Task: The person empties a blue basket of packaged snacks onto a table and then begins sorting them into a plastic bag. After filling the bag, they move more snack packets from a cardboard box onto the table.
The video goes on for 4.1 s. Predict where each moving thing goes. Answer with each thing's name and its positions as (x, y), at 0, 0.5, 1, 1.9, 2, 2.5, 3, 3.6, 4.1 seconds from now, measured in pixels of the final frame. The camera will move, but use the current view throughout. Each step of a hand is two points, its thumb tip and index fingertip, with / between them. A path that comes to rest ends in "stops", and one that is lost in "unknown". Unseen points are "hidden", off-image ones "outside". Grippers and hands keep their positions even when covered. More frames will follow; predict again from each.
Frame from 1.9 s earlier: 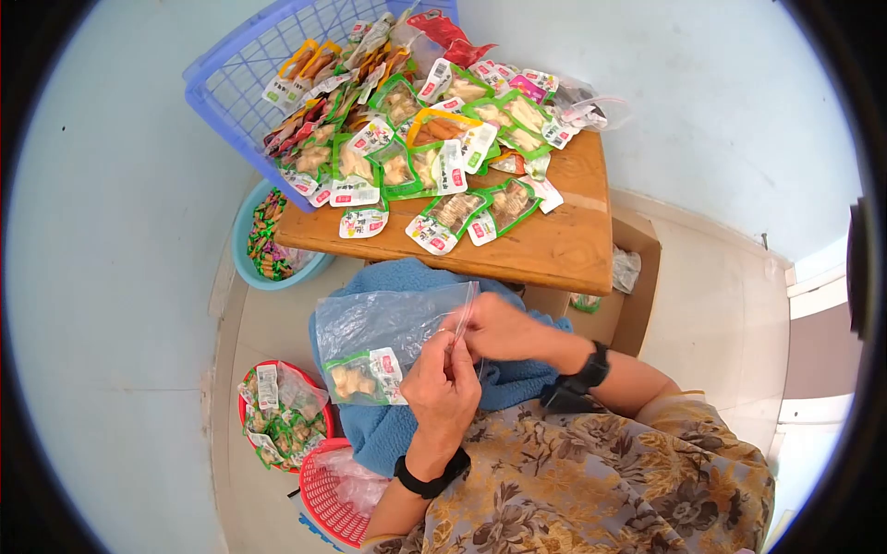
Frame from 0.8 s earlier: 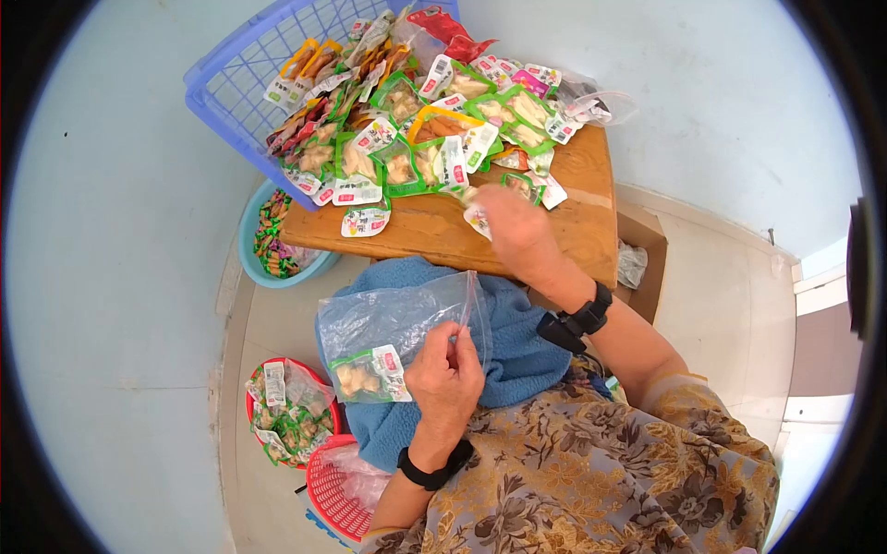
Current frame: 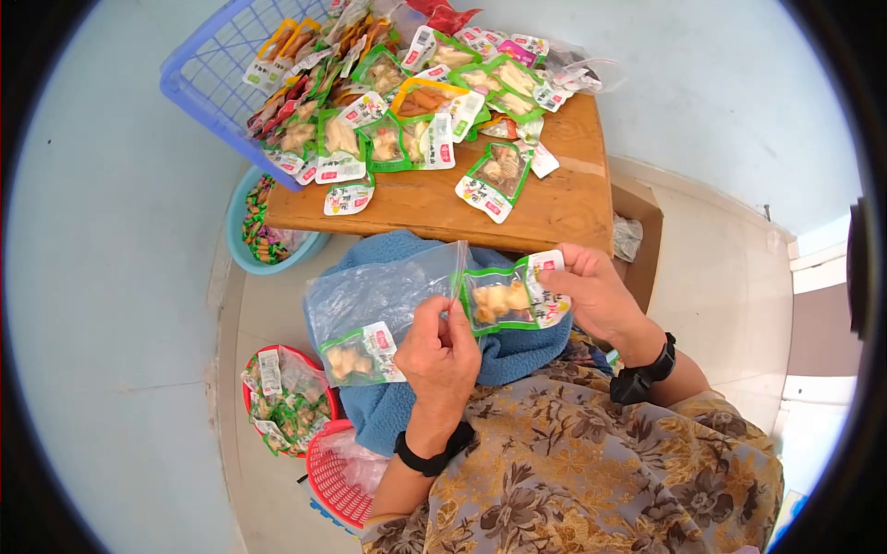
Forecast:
clear zip bag with snack packets: (384, 310) (388, 316) (393, 306) (406, 302) (405, 305) (409, 307) (406, 304) (392, 321) (399, 302)
green and white snack packet: (513, 294) (395, 295) (370, 299) (377, 302) (378, 302) (377, 305) (385, 304) hidden hidden
green and white snack packet: (495, 179) (495, 179) (495, 179) (495, 179) (497, 170) (535, 160) (529, 295) (374, 315) (356, 287)
left hand: (454, 303)/(450, 303) (468, 302)/(465, 301) (479, 303)/(475, 304) (482, 304)/(474, 300) (485, 310)/(472, 305) (473, 316)/(467, 325) (469, 308)/(468, 317) (481, 318)/(478, 319) (483, 314)/(479, 315)
right hand: (541, 275)/(526, 267) (435, 302)/(417, 295) (404, 299)/(403, 303) (493, 221)/(503, 198) (479, 212)/(495, 178) (548, 180)/(547, 165) (548, 292)/(525, 274) (427, 308)/(410, 304) (374, 292)/(365, 286)

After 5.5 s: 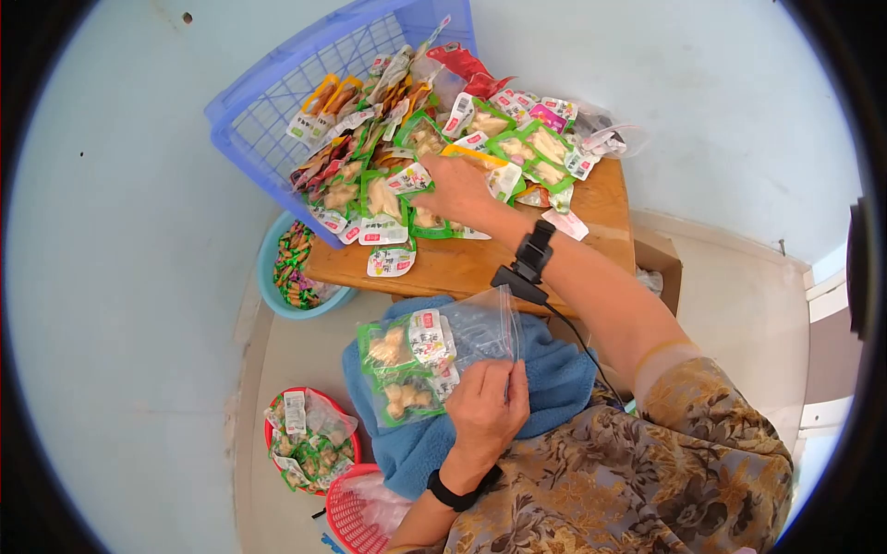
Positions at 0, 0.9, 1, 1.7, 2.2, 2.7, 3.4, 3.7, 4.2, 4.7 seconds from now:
clear zip bag with snack packets: (438, 353) (451, 355) (451, 355) (445, 355) (442, 364) (435, 371) (443, 366) (444, 369) (446, 366) (465, 363)
green and white snack packet: (405, 342) (414, 345) (415, 345) (417, 346) (413, 356) (403, 360) (405, 357) (407, 358) (414, 359) hidden
green and white snack packet: (423, 205) (565, 341) (564, 348) (548, 339) (462, 360) (443, 374) (414, 387) (415, 387) (411, 396) hidden
left hand: (513, 364)/(509, 368) (517, 362)/(510, 369) (517, 363)/(510, 370) (516, 358)/(509, 368) (517, 361)/(511, 365) (518, 363)/(511, 365) (531, 364)/(525, 366) (529, 364)/(524, 367) (529, 365)/(524, 363) (488, 316)/(482, 293)
right hand: (416, 197)/(424, 168) (582, 341)/(573, 324) (586, 350)/(575, 338) (578, 346)/(556, 326) (507, 366)/(482, 359) (468, 366)/(486, 372) (438, 389)/(441, 384) (440, 416)/(442, 409) (446, 401)/(450, 389) (483, 393)/(489, 389)

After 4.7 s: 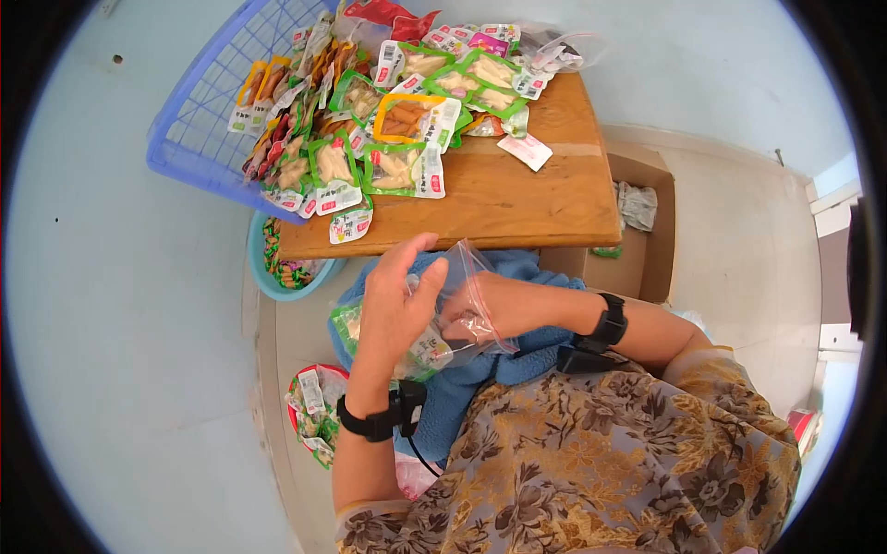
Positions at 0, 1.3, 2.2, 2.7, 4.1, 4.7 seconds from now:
clear zip bag with snack packets: (432, 316) (423, 348) (483, 360) (472, 359) (473, 344) (464, 319)
left hand: (439, 263)/(431, 240) (315, 362)/(322, 355) (473, 367)/(452, 357) (485, 385)/(460, 383) (456, 315)/(454, 330) (402, 331)/(437, 306)
right hand: (455, 345)/(464, 338) (533, 287)/(514, 246) (514, 355)/(488, 319) (514, 366)/(493, 324) (521, 361)/(499, 285) (495, 335)/(473, 298)

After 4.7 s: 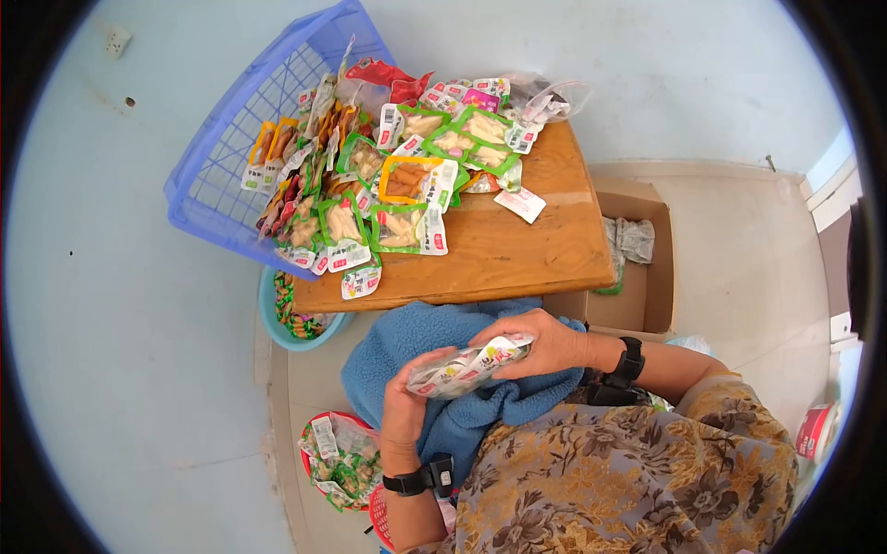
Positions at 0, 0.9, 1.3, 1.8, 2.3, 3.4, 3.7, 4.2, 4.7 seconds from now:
clear zip bag with snack packets: (468, 366) (636, 237) (668, 277) (647, 262) (635, 289) (628, 280) stops
left hand: (413, 379)/(444, 355) (554, 308)/(546, 291) (592, 276)/(589, 262) (589, 271)/(587, 262) (591, 275)/(587, 269) (598, 262)/(594, 256) (590, 267)/(587, 260) (457, 316)/(454, 305) (331, 378)/(332, 373)
right hand: (499, 378)/(477, 347) (663, 263)/(655, 227) (672, 272)/(670, 268) (648, 263)/(643, 262) (642, 290)/(633, 292) (630, 255)/(631, 251) (632, 188)/(627, 184) (492, 245)/(490, 240) (419, 371)/(412, 358)

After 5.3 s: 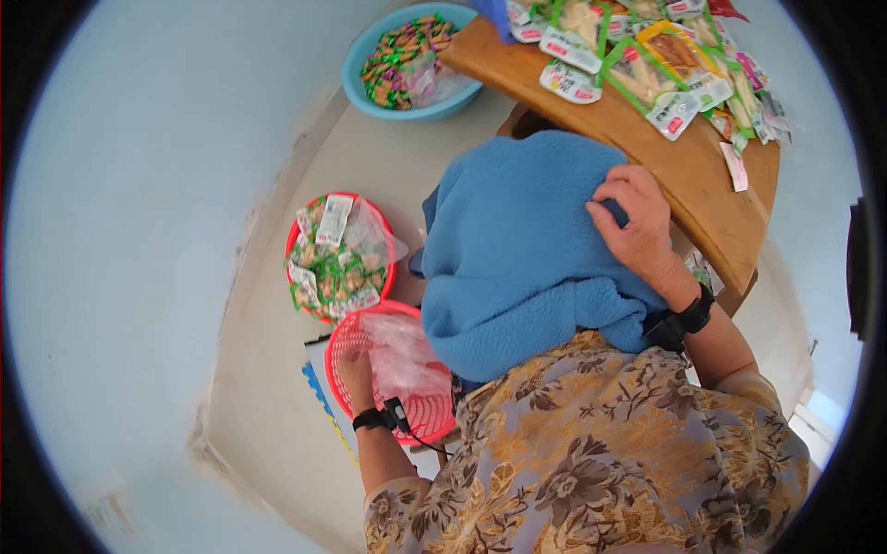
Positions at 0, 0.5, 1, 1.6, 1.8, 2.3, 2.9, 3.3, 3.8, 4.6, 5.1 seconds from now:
empty clear zip bag: (402, 353) (404, 353) (404, 346) (355, 313) (466, 230) (643, 201) (596, 238) (580, 228) (578, 216) (571, 208) (566, 213)
left hand: (364, 348)/(361, 346) (393, 327)/(393, 341) (385, 334)/(388, 333) (298, 356)/(301, 311) (380, 292)/(399, 243) (548, 199)/(550, 181) (458, 232)/(472, 251) (464, 191)/(465, 200) (497, 191)/(478, 179) (634, 247)/(624, 257) (635, 252)/(623, 263)
right hand: (596, 206)/(603, 197) (594, 207)/(602, 199) (596, 209)/(605, 200) (600, 216)/(607, 198) (624, 234)/(606, 205) (691, 200)/(679, 205) (670, 187)/(658, 199) (652, 200)/(644, 216) (639, 214)/(637, 226) (634, 218)/(627, 224) (627, 218)/(617, 238)

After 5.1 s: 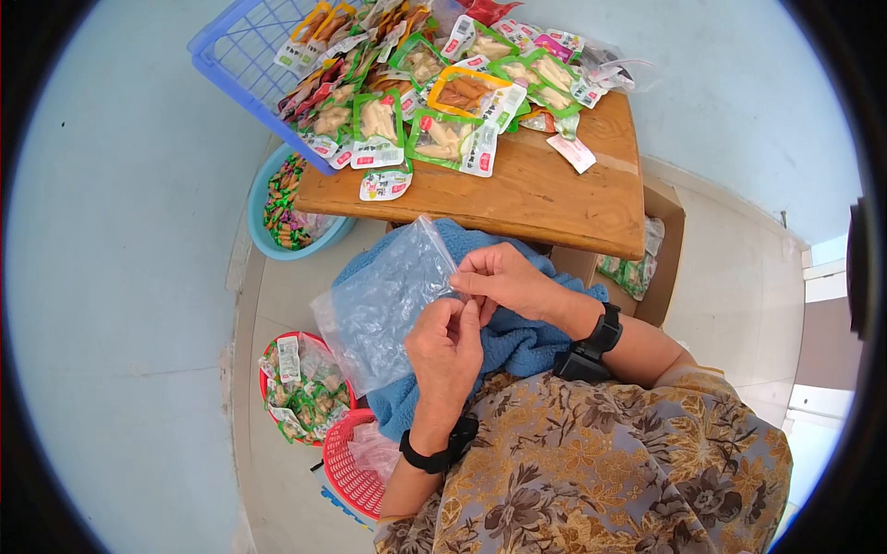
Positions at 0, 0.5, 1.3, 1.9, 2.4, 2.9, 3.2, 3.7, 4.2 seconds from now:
empty clear zip bag: (387, 305) (387, 306) (368, 292) (401, 276) (405, 295) (415, 293) (397, 275) (405, 269) (393, 282)
left hand: (469, 300)/(465, 313) (457, 302)/(452, 305) (403, 321)/(405, 322) (344, 328)/(331, 327) (335, 348)/(350, 357) (310, 301)/(316, 304) (417, 300)/(399, 310) (393, 298)/(387, 295) (438, 318)/(430, 307)
right hand: (452, 276)/(458, 293) (455, 284)/(452, 301) (470, 308)/(465, 282) (460, 330)/(450, 328) (493, 317)/(483, 317) (507, 324)/(506, 323) (477, 324)/(477, 318) (474, 347)/(465, 326) (472, 294)/(463, 287)

